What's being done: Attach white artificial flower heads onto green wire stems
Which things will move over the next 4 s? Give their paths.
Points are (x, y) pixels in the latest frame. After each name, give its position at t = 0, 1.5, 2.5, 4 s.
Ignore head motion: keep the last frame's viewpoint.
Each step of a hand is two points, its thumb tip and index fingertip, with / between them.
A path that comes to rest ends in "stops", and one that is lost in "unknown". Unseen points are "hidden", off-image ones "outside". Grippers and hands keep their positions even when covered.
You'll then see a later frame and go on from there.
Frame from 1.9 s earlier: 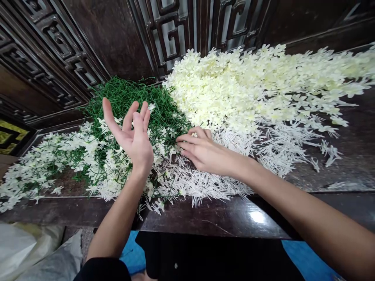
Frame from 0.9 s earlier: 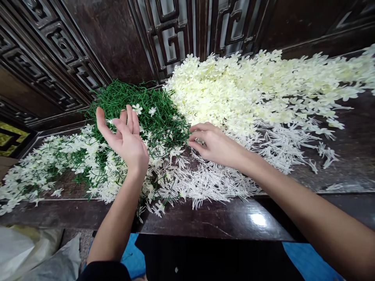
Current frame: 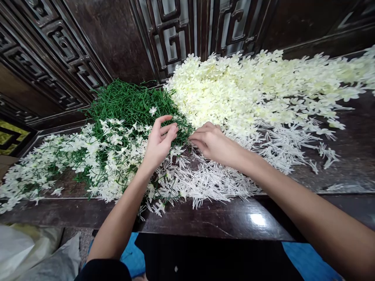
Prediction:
green wire stem: (178, 130) (178, 136) (182, 135) (181, 140)
cream flower head: hidden (201, 119) (203, 126) (184, 128)
left hand: (176, 126)/(172, 119) (177, 124)/(176, 122) (180, 131)/(188, 125) (186, 133)/(182, 126)
right hand: (193, 142)/(186, 145) (201, 123)/(195, 119) (204, 133)/(200, 135) (198, 157)/(194, 156)

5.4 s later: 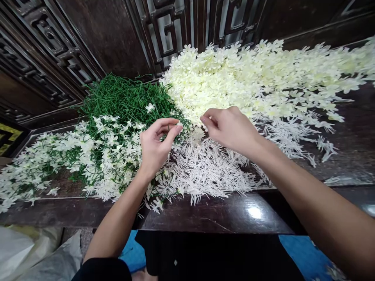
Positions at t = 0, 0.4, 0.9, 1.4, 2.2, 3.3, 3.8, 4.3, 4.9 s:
cream flower head: (180, 124) (181, 124) (180, 125) (180, 125) (183, 126) (184, 130) (186, 130) (187, 128) (196, 121)
white spiky flower piece: hidden hidden (191, 147) (191, 139) (190, 129) (185, 132) (186, 133) (187, 129) (197, 123)
left hand: (182, 128)/(181, 123) (182, 128)/(180, 123) (183, 128)/(178, 125) (182, 126)/(180, 123) (183, 127)/(182, 122) (186, 131)/(185, 127) (186, 133)/(184, 128) (188, 133)/(182, 127) (183, 128)/(184, 126)
right hand: (200, 124)/(200, 131) (186, 140)/(191, 147) (190, 155)/(190, 149) (192, 146)/(190, 142) (188, 129)/(186, 117) (186, 132)/(181, 137) (185, 135)/(186, 125) (182, 138)/(187, 136) (190, 125)/(195, 124)

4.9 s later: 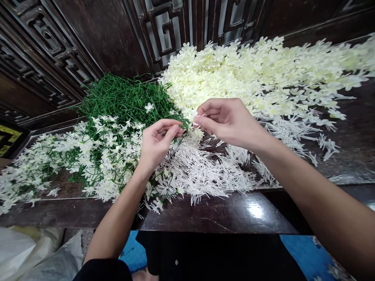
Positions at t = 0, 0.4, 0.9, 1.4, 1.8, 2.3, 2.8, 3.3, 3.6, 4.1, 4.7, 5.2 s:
green wire stem: (180, 139) (181, 136) (181, 140) (181, 145) (180, 148) (180, 149) (179, 148) (180, 148) (179, 138) stops
cream flower head: (195, 120) (192, 125) (190, 124) (189, 126) (187, 128) (188, 128) (188, 126) (188, 126) (189, 123) (185, 126) stops
white spiky flower piece: (196, 123) (192, 127) (191, 127) (190, 128) (188, 131) (190, 131) (189, 129) (189, 129) (190, 126) (186, 128) stops
left hand: (182, 127)/(183, 125) (182, 128)/(184, 126) (185, 130)/(188, 132) (185, 131)/(187, 138) (186, 133)/(186, 140) (187, 132)/(188, 139) (186, 130)/(186, 139) (187, 129)/(187, 138) (179, 127)/(182, 123) (182, 130)/(184, 130) stops
right hand: (189, 125)/(194, 123) (187, 130)/(191, 129) (188, 130)/(190, 131) (190, 130)/(189, 134) (188, 133)/(187, 139) (188, 132)/(190, 135) (187, 133)/(190, 135) (189, 132)/(188, 135) (189, 128)/(188, 132) (185, 131)/(183, 127) (186, 133)/(189, 134) (183, 131)/(183, 134)

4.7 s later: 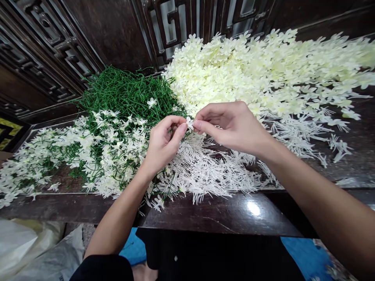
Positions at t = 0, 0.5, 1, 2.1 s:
green wire stem: (185, 135) (185, 135) (187, 134) (185, 143)
left hand: (186, 126)/(188, 126) (187, 126)/(189, 126) (185, 125)/(188, 125) (189, 128)/(189, 133)
right hand: (191, 129)/(194, 131) (187, 128)/(187, 131) (191, 127)/(193, 128) (194, 129)/(189, 138)

